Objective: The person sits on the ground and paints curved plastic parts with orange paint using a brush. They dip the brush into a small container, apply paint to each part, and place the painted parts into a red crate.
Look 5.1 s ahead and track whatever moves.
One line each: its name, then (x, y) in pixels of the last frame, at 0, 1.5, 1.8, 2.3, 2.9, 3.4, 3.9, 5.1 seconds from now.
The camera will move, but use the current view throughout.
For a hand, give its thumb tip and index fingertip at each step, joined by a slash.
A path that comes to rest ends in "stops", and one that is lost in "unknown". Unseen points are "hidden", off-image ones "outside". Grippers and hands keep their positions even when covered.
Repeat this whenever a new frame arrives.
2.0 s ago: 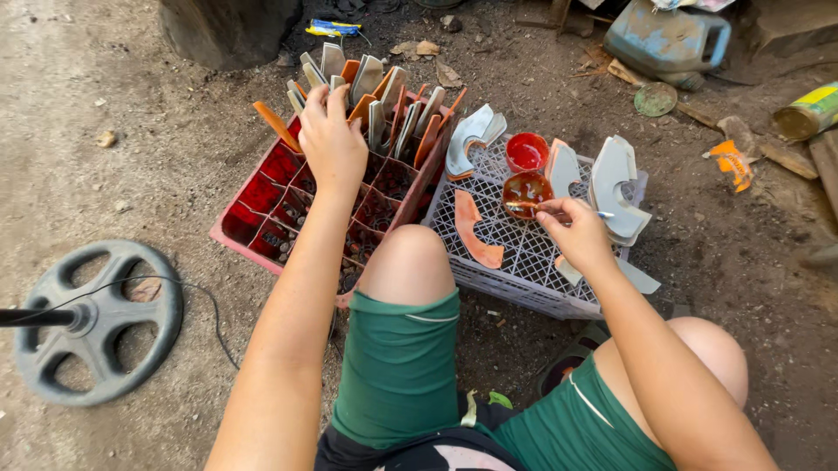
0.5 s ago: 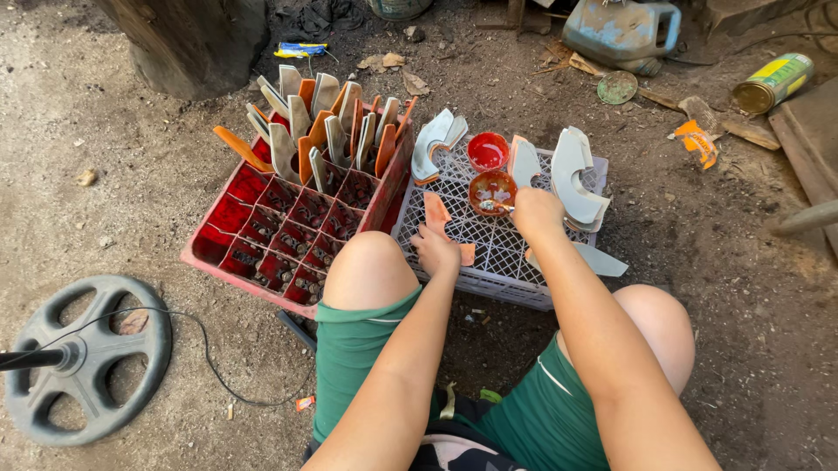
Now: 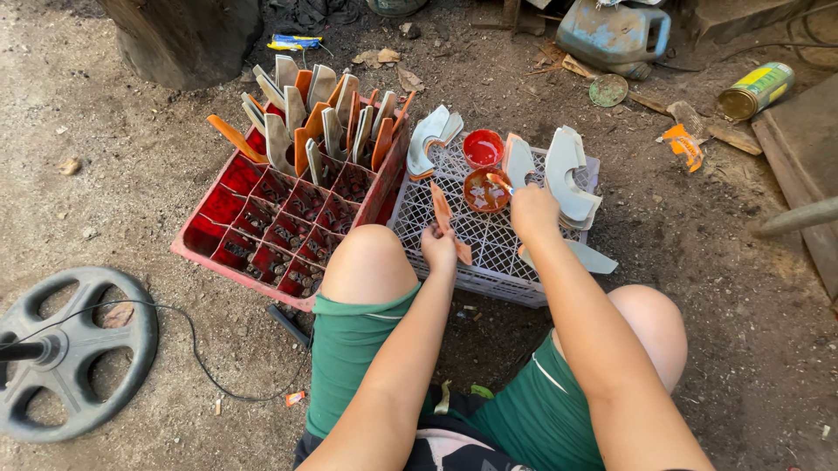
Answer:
curved orange plastic part: (444, 220) (480, 162) (479, 159) stops
blue and white toothbrush: (507, 187) (502, 191) (500, 189) (494, 189) (525, 182) (511, 190) (487, 199) (521, 180)
left hand: (452, 228)/(437, 220) (461, 165)/(465, 174) (456, 151)/(462, 170) (451, 153)/(457, 169) (455, 155)/(464, 170) (442, 147)/(457, 169) (446, 144)/(455, 173) (440, 142)/(461, 169)
right hand: (524, 204)/(522, 203) (516, 203)/(518, 189) (508, 203)/(511, 192) (510, 205)/(513, 195) (527, 199)/(529, 186) (517, 205)/(518, 190) (504, 210)/(504, 194) (525, 198)/(528, 183)

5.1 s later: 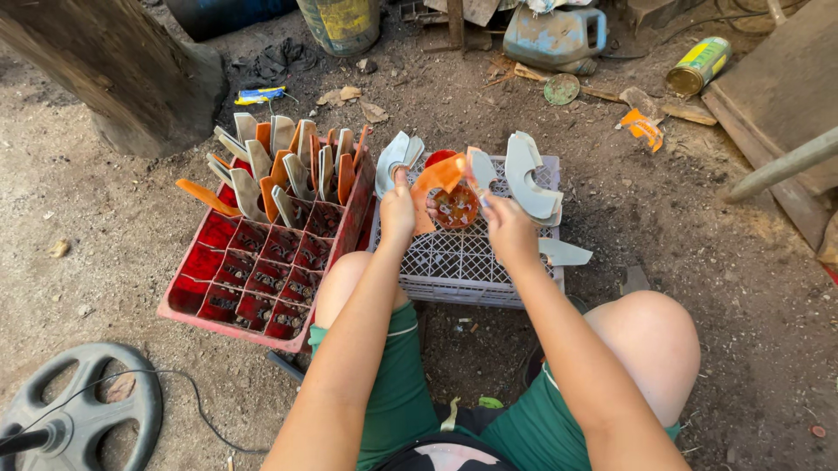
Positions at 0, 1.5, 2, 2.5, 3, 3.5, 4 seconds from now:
curved orange plastic part: (437, 175) (433, 193) (427, 182) (449, 186) (461, 196) (464, 198) (452, 185)
blue and white toothbrush: (478, 192) (471, 221) (495, 190) (469, 224) (495, 205) (498, 200) (479, 210)
left hand: (397, 170)/(423, 191) (407, 226)/(413, 206) (404, 213)/(410, 196) (425, 213)/(430, 195) (426, 222)/(438, 202) (433, 222)/(444, 203) (431, 213)/(435, 196)
right hand: (485, 208)/(485, 194) (481, 225)/(487, 214) (505, 204)/(513, 196) (484, 229)/(485, 217) (499, 222)/(497, 212) (496, 220)/(497, 213) (490, 225)/(488, 215)

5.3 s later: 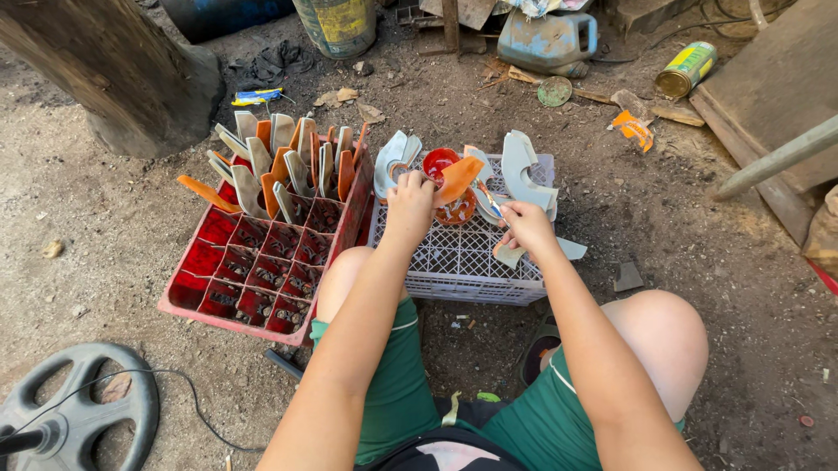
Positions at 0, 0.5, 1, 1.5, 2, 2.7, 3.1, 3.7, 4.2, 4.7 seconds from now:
curved orange plastic part: (457, 179) (449, 162) (456, 173) (451, 178) (453, 170) (457, 176) (456, 179) (432, 162) (445, 168) (422, 147)
blue and white toothbrush: (491, 200) (512, 185) (488, 189) (478, 202) (481, 205) (502, 196) (487, 206) (540, 165) (472, 194) (506, 171)
left hand: (429, 207)/(431, 187) (432, 198)/(427, 175) (436, 208)/(423, 189) (425, 206)/(419, 192) (431, 200)/(421, 192) (427, 204)/(424, 188) (422, 201)/(424, 186) (418, 178)/(418, 185) (418, 172)/(423, 192) (413, 170)/(427, 170)
right hand: (502, 209)/(495, 213) (520, 193)/(512, 187) (496, 207)/(497, 193) (486, 218)/(485, 209) (489, 223)/(483, 209) (512, 199)/(505, 199) (499, 212)/(494, 214) (554, 170)/(536, 170) (479, 205)/(480, 196) (515, 179)/(500, 187)

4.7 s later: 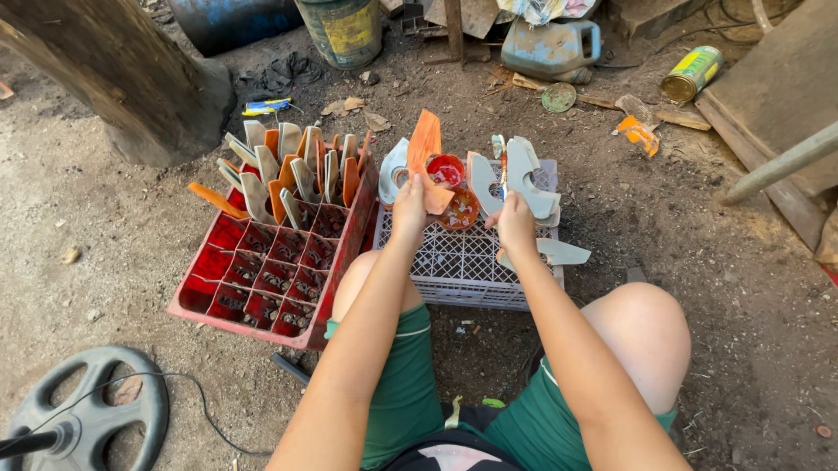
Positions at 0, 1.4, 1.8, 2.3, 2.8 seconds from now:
curved orange plastic part: (422, 154) (476, 220) (449, 193) (448, 191) (436, 205)
blue and white toothbrush: (504, 177) (504, 176) (503, 170) (456, 224) (471, 219)
left hand: (413, 177)/(427, 176) (434, 236)/(468, 189) (422, 231)/(421, 209) (423, 229)/(421, 212) (412, 232)/(411, 230)
right hand: (513, 184)/(499, 192) (499, 199)/(504, 206) (509, 184)/(505, 196) (468, 228)/(483, 233) (471, 224)/(486, 211)

